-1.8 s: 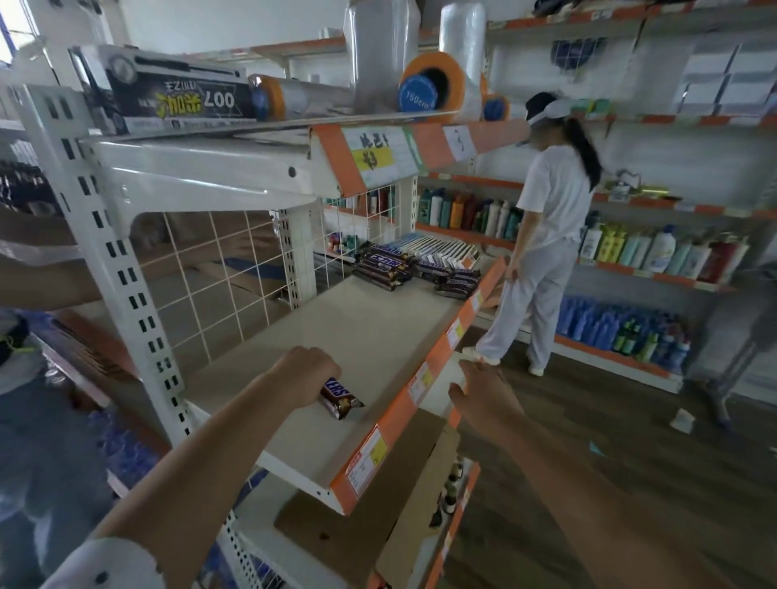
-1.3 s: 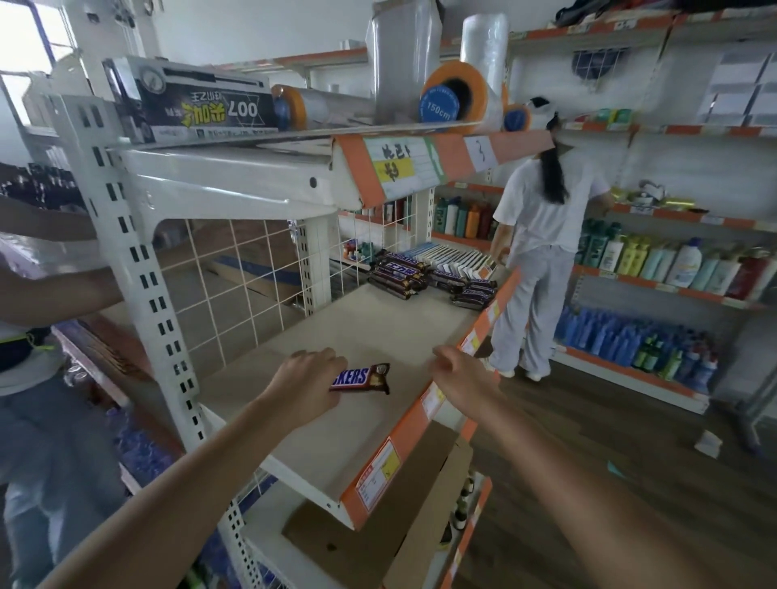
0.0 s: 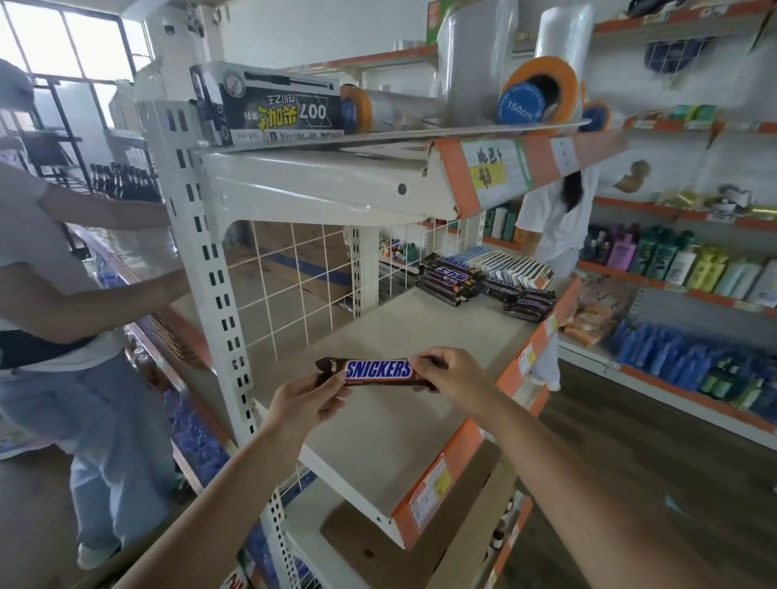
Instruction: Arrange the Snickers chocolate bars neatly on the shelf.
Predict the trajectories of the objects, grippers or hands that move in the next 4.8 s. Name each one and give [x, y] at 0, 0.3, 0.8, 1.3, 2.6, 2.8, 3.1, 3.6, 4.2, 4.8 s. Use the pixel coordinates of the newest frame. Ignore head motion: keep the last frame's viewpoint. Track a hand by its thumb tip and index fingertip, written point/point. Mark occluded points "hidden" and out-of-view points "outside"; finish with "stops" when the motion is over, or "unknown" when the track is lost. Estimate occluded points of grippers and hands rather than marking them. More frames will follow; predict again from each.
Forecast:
Snickers chocolate bar: [378, 370] [374, 364] [386, 357] [344, 357] [295, 362] [291, 361] [295, 358] [287, 362] stops
left hand: [344, 378]/[345, 378] [340, 369]/[341, 373] [357, 367]/[363, 372] [305, 384]/[324, 389] [264, 369]/[264, 382] [258, 372]/[258, 381] [256, 361]/[253, 377] [378, 319]/[355, 330] [437, 319]/[415, 304] [457, 293]/[433, 282]
right hand: [409, 356]/[404, 362] [401, 349]/[397, 356] [404, 338]/[401, 345] [368, 332]/[366, 337] [323, 334]/[319, 338] [321, 334]/[314, 337] [325, 325]/[321, 330] [372, 321]/[376, 329] [457, 306]/[456, 300] [480, 274]/[479, 264]

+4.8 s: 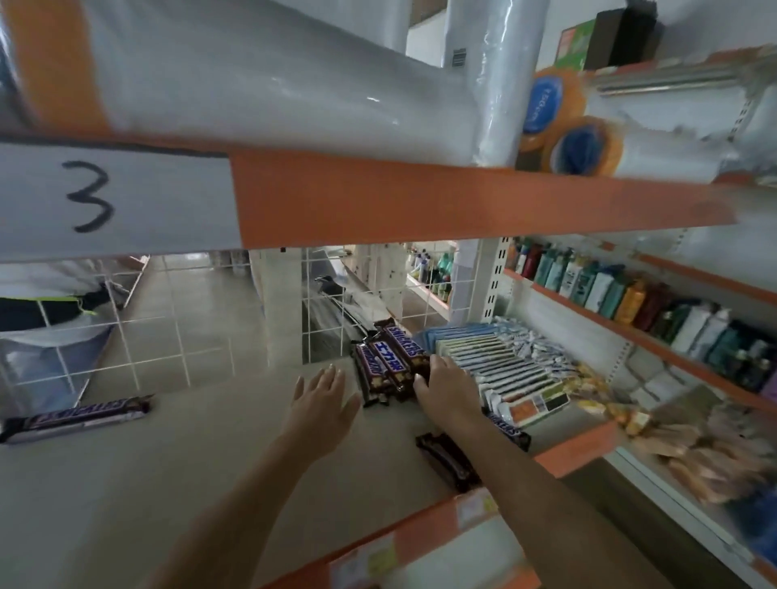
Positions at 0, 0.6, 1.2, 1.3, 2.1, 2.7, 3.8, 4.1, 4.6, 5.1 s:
Snickers chocolate bar: [404, 344] [404, 344] [412, 336] [398, 328] [278, 393] [260, 410] [107, 443] [54, 467] [64, 451] [69, 442]
left hand: [358, 391]/[342, 363] [311, 391]/[292, 370] [292, 413]/[277, 376] [299, 409]/[279, 374] [241, 408]/[231, 392] [234, 425]/[219, 404] [46, 454]/[56, 472] outside outside/[7, 479] [9, 451]/[17, 467]
right hand: [416, 371]/[432, 354] [402, 360]/[425, 354] [428, 365]/[434, 343] [424, 362]/[429, 343] [322, 390]/[320, 356] [300, 379]/[294, 390] [166, 401]/[168, 411] [129, 434]/[133, 434] [122, 434]/[136, 428] [114, 444]/[129, 419]

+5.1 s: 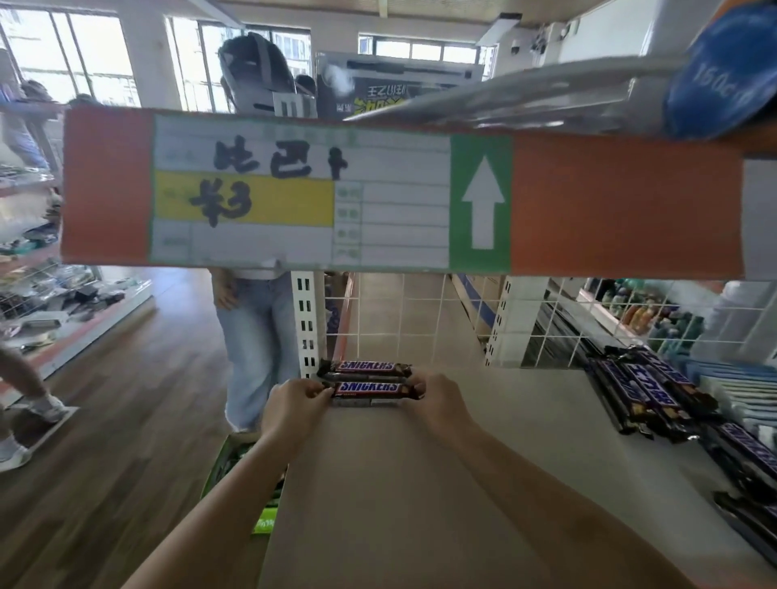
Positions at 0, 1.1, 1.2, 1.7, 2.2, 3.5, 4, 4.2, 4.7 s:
Snickers chocolate bar: [651, 386] [651, 386] [651, 386] [651, 386] [651, 386] [645, 382] [615, 365] [572, 378] [515, 396]
left hand: [330, 385]/[333, 398] [378, 379]/[371, 361] [423, 385]/[400, 369] [565, 421]/[539, 387] [610, 409]/[582, 373] [527, 417]/[506, 383] [532, 411]/[516, 363] [531, 404]/[508, 340] [492, 414]/[482, 385]
right hand: [394, 400]/[399, 381] [442, 387]/[450, 363] [454, 395]/[467, 368] [592, 418]/[605, 391] [666, 409]/[679, 397] [644, 395]/[662, 394] [618, 362]/[619, 356] [583, 375]/[581, 368] [538, 384]/[528, 377]

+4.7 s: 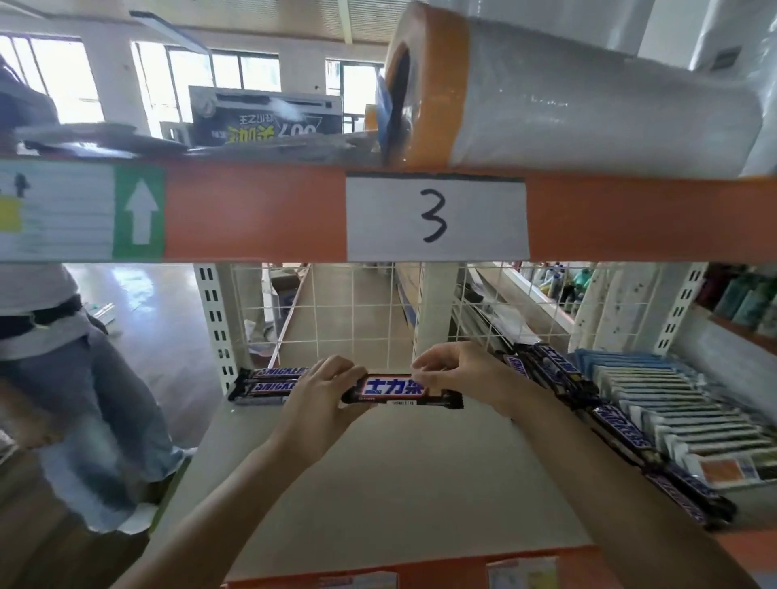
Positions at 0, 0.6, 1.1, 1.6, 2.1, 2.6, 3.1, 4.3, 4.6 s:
Snickers chocolate bar: [397, 389] [369, 395] [368, 378] [355, 398] [351, 395] [344, 397] [279, 413] stops
left hand: [378, 407]/[369, 381] [347, 410]/[339, 383] [298, 377]/[327, 420] [318, 387]/[327, 404] [308, 390]/[317, 399] [298, 407]/[307, 421] [228, 418]/[232, 446] [242, 405]/[229, 430] [228, 390]/[222, 399]
right hand: [411, 376]/[408, 370] [402, 382]/[399, 386] [397, 384]/[404, 376] [395, 416]/[390, 402] [398, 378]/[390, 399] [383, 381]/[379, 387] [319, 400]/[316, 409] [320, 403]/[326, 400] [328, 389]/[338, 393]

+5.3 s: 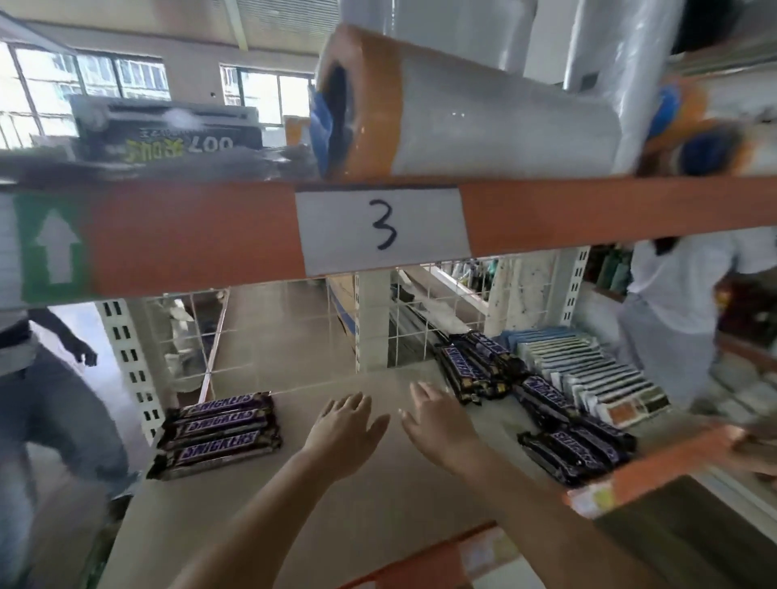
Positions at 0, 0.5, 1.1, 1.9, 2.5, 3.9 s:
Snickers chocolate bar: [460, 364] [460, 364] [461, 365] [413, 368] [368, 387] [328, 413]
left hand: [389, 412]/[373, 391] [435, 391]/[418, 378] [401, 381]/[385, 376] [383, 400]/[364, 351] [338, 405]/[329, 387] [286, 427]/[289, 443]
right hand: [401, 402]/[412, 371] [472, 385]/[482, 363] [449, 371]/[472, 368] [432, 383]/[438, 357] [393, 392]/[396, 364] [365, 388]/[362, 400]

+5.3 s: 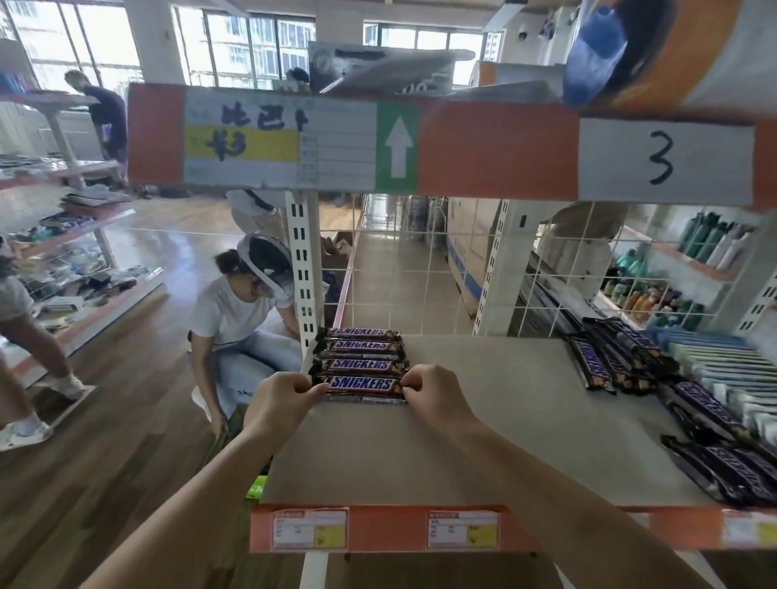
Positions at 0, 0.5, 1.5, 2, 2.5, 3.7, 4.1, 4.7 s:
Snickers chocolate bar: [631, 338] [631, 338] [631, 338] [631, 338] [637, 329] [484, 353] [476, 367] [476, 368]
left hand: [330, 380]/[313, 407] [385, 358]/[376, 357] [596, 367]/[574, 350] [569, 352]/[548, 334] [551, 349]/[523, 329] [464, 359]/[450, 341] [458, 371]/[445, 351] [438, 335]/[454, 374]
right hand: [409, 387]/[399, 386] [444, 362]/[449, 339] [636, 373]/[653, 353] [639, 351]/[663, 354] [657, 343]/[670, 331] [531, 359]/[537, 322] [518, 362]/[510, 369] [516, 381]/[530, 365]

